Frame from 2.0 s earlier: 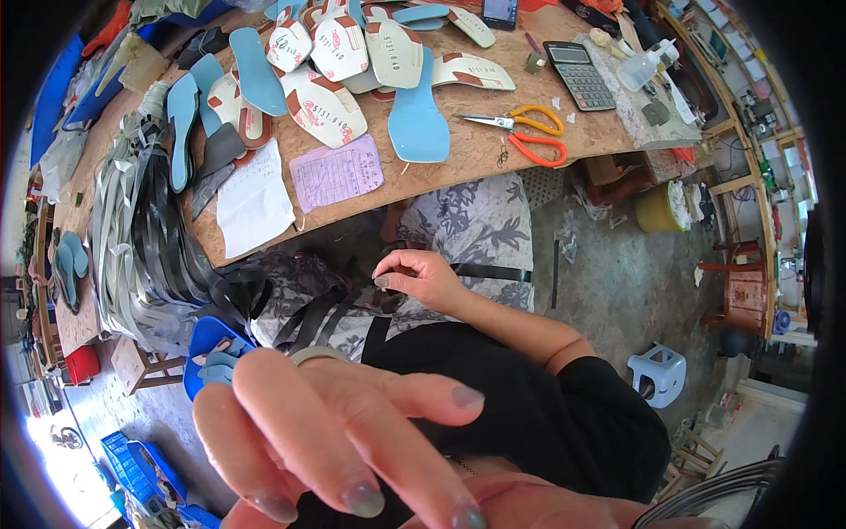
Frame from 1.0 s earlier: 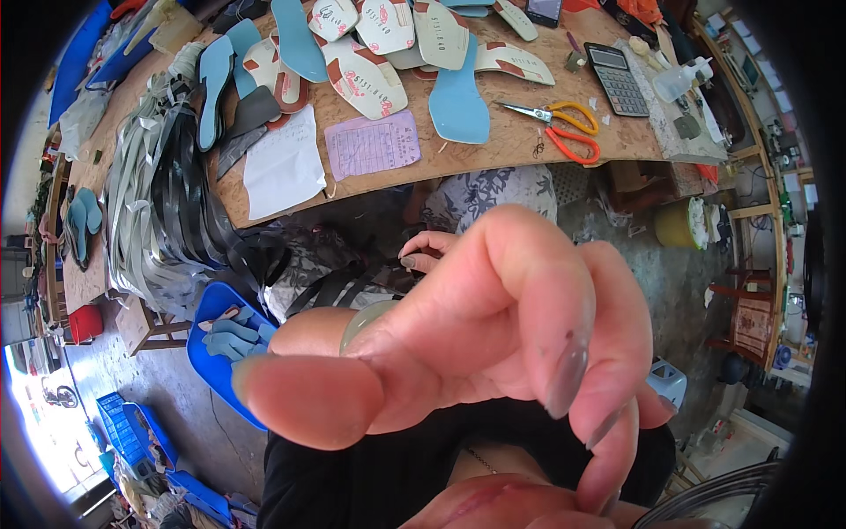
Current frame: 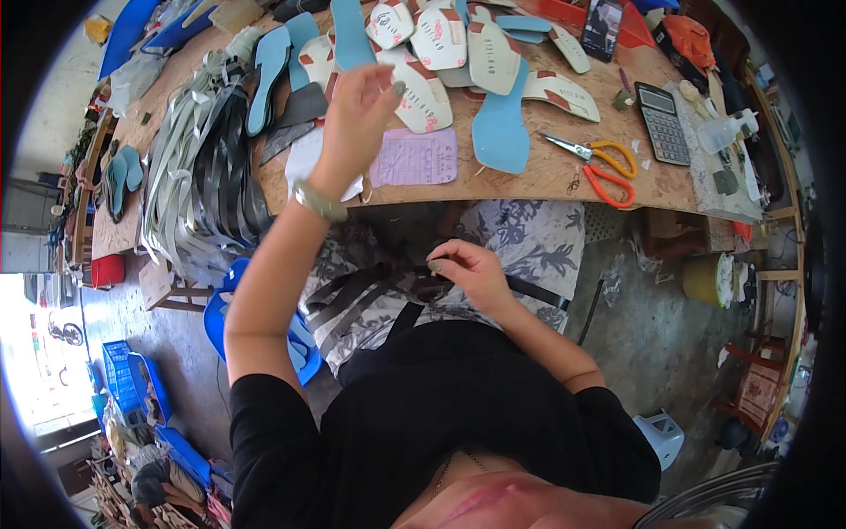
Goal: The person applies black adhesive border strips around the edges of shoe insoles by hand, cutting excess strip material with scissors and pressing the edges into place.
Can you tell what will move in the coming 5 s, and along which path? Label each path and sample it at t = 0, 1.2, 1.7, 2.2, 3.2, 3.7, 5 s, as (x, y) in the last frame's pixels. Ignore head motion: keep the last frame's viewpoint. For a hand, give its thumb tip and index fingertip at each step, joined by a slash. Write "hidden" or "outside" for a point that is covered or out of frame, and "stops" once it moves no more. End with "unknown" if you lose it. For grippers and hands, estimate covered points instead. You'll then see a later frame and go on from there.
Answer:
light blue insole with white underside: hidden outside (345, 178) (413, 235) (432, 210) (406, 224) (389, 237)
black adhesive border strip: (509, 283) (526, 280) (504, 281) (469, 280) (476, 215) (446, 246) (439, 253)
left hand: (390, 86)/(389, 70) outside (303, 104)/(311, 82) (382, 185)/(386, 162) (402, 155)/(426, 146) (375, 205)/(386, 191) (380, 233)/(385, 215)
right hand: (434, 267)/(429, 262) (450, 266)/(446, 261) (476, 241)/(469, 236) (436, 219)/(425, 212) (481, 155)/(476, 148) (436, 234)/(433, 216) (432, 241)/(443, 226)

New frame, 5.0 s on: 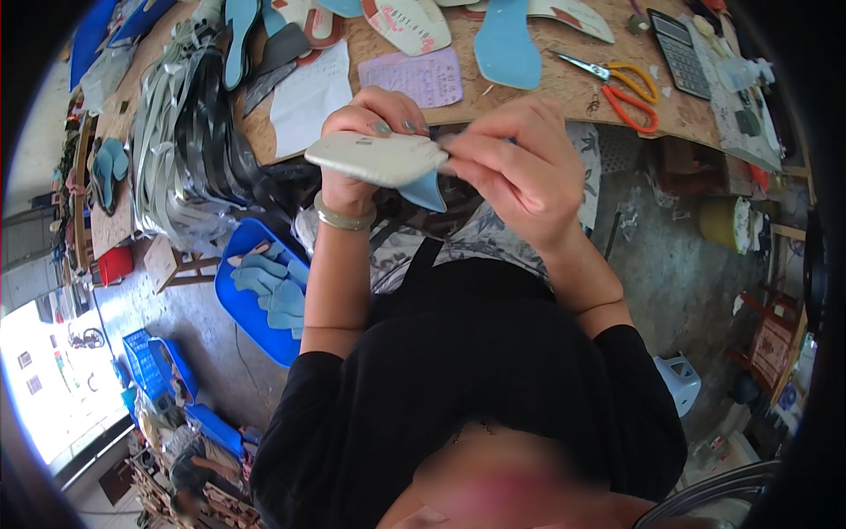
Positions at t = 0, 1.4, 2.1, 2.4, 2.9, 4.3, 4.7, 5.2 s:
light blue insole with white underside: (394, 164) (377, 139) (390, 128) (387, 138) (385, 138) (413, 148) (421, 139) (403, 117)
black adhesive border strip: (456, 179) (426, 124) (431, 126) (453, 156) (444, 153) (460, 174) (449, 148) (433, 137)
left hand: (383, 160)/(387, 139) (325, 108)/(401, 74) (366, 113)/(393, 85) (357, 120)/(390, 84) (357, 124)/(386, 84) (396, 119)/(406, 96) (405, 95)/(433, 89) (418, 128)/(435, 113)
right hand: (446, 165)/(459, 146) (427, 112)/(418, 107) (439, 130)/(430, 126) (441, 135)/(435, 126) (432, 143)/(424, 130) (436, 148)/(444, 156) (443, 93)/(453, 116) (427, 91)/(418, 77)

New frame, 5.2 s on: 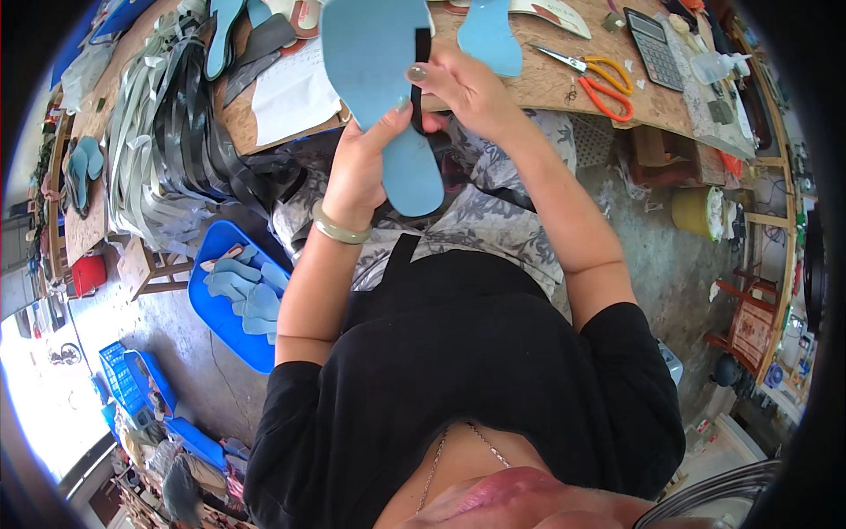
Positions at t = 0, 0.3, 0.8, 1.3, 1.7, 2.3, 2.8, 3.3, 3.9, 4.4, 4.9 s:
light blue insole with white underside: (391, 99) (341, 91) (298, 104) (324, 113) (309, 116) (346, 142) (378, 165) (421, 143) (411, 125) (408, 133) (351, 148)
black adhesive border strip: (420, 119) (411, 114) (396, 138) (395, 133) (388, 144) (425, 106) (463, 73) (446, 41) (391, 60) (365, 64) (267, 79)
left hand: (407, 109)/(422, 96) (368, 89)/(377, 63) (320, 104)/(335, 66) (372, 113)/(368, 104) (345, 110)/(352, 107) (413, 160)/(416, 119) (438, 137)/(438, 126) (436, 82)/(450, 79) (367, 62)/(390, 50) (342, 76)/(382, 71) (300, 89)/(277, 66)
right hand: (418, 73)/(407, 61) (430, 122)/(426, 101) (425, 148)/(413, 139) (411, 147)/(407, 142) (412, 164)/(409, 152) (414, 139)/(414, 126) (496, 42)/(482, 19) (469, 38)/(468, 18) (427, 100)/(428, 87) (418, 114)/(421, 99) (346, 118)/(339, 97)

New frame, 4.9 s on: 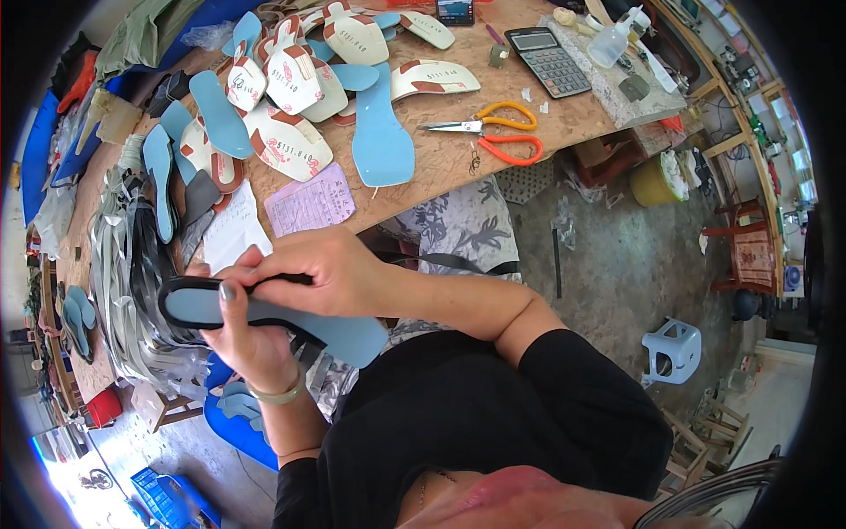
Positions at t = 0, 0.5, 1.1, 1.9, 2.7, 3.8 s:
light blue insole with white underside: (280, 315) (291, 301) (297, 277) (275, 297) (263, 294) (291, 285)
black adhesive border strip: (198, 282) (222, 269) (225, 232) (205, 254) (208, 248) (257, 237)
left hand: (223, 288)/(203, 258) (250, 272)/(228, 248) (285, 248)/(295, 230) (252, 267)/(266, 248) (261, 265)/(266, 247) (321, 294)/(328, 255)
right hand: (267, 294)/(255, 280) (310, 278)/(299, 265) (320, 232)/(315, 232) (328, 242)/(324, 241) (334, 255)/(332, 250) (353, 256)/(340, 253)

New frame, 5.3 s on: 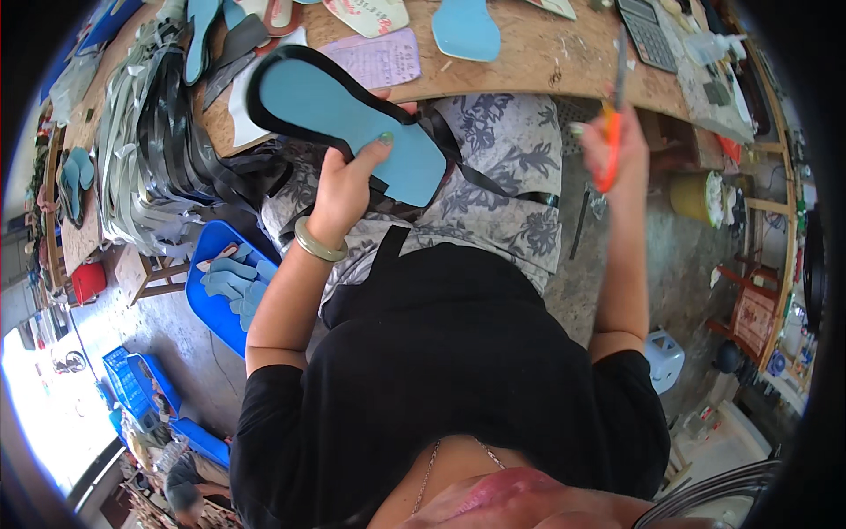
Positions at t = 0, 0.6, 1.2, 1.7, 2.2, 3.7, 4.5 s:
light blue insole with white underside: (354, 126) (361, 132) (404, 207) (421, 231) (339, 142) (398, 149) (487, 85)
black adhesive border strip: (346, 79) (361, 78) (432, 220) (460, 237) (285, 95) (425, 151) (497, 91)
scissors with orange and yellow handles: (613, 122) (474, 98) (476, 219) (461, 198) (568, 78) (581, 54) (581, 54)
left hand: (390, 142)/(390, 97) (393, 156)/(404, 118) (402, 164)/(395, 123) (407, 192)/(407, 150) (376, 155)/(381, 112) (380, 71)/(419, 88) (439, 128)/(430, 91)
right hand: (575, 126)/(597, 88) (451, 119)/(447, 74) (463, 261)/(466, 197) (451, 226)/(453, 177) (568, 95)/(566, 59) (415, 66)/(370, 62) (506, 101)/(500, 41)

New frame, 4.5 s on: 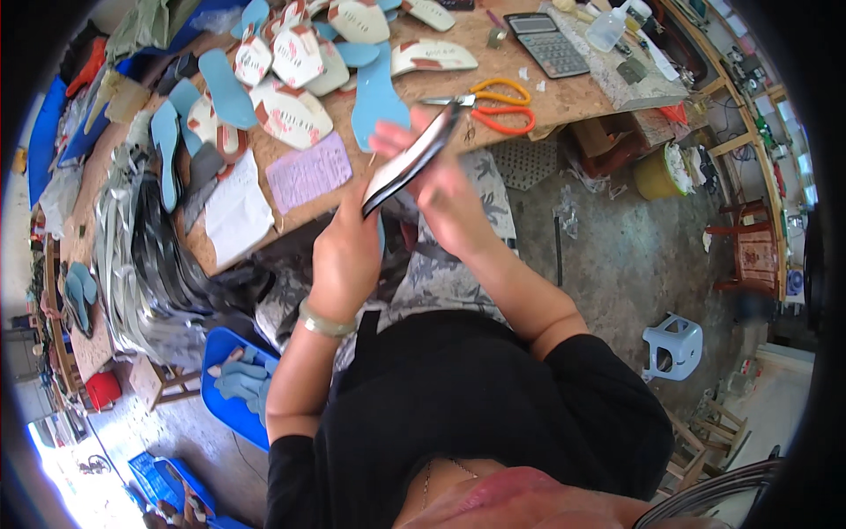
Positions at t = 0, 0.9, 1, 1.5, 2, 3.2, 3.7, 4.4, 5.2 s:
light blue insole with white underside: (403, 169) (375, 231) (360, 234) (253, 214) (165, 155) (169, 160) (169, 161) (153, 138) (152, 153)
black adhesive border strip: (412, 172) (446, 188) (434, 191) (293, 205) (165, 150) hidden hidden hidden hidden
left hand: (377, 218)/(362, 186) (377, 264)/(384, 240) (374, 271)/(382, 239) (284, 243)/(326, 231) (182, 163)/(169, 153) (173, 164)/(146, 168) (168, 164)/(148, 171) (176, 154)/(141, 168) (310, 244)/(316, 209)
right hand: (411, 186)/(402, 126) (470, 76)/(458, 109) (462, 75)/(449, 104) (342, 345)/(326, 329) (349, 302)/(343, 294) (403, 267)/(402, 261) (413, 257)/(413, 251) (462, 256)/(458, 236) (375, 320)/(373, 314)

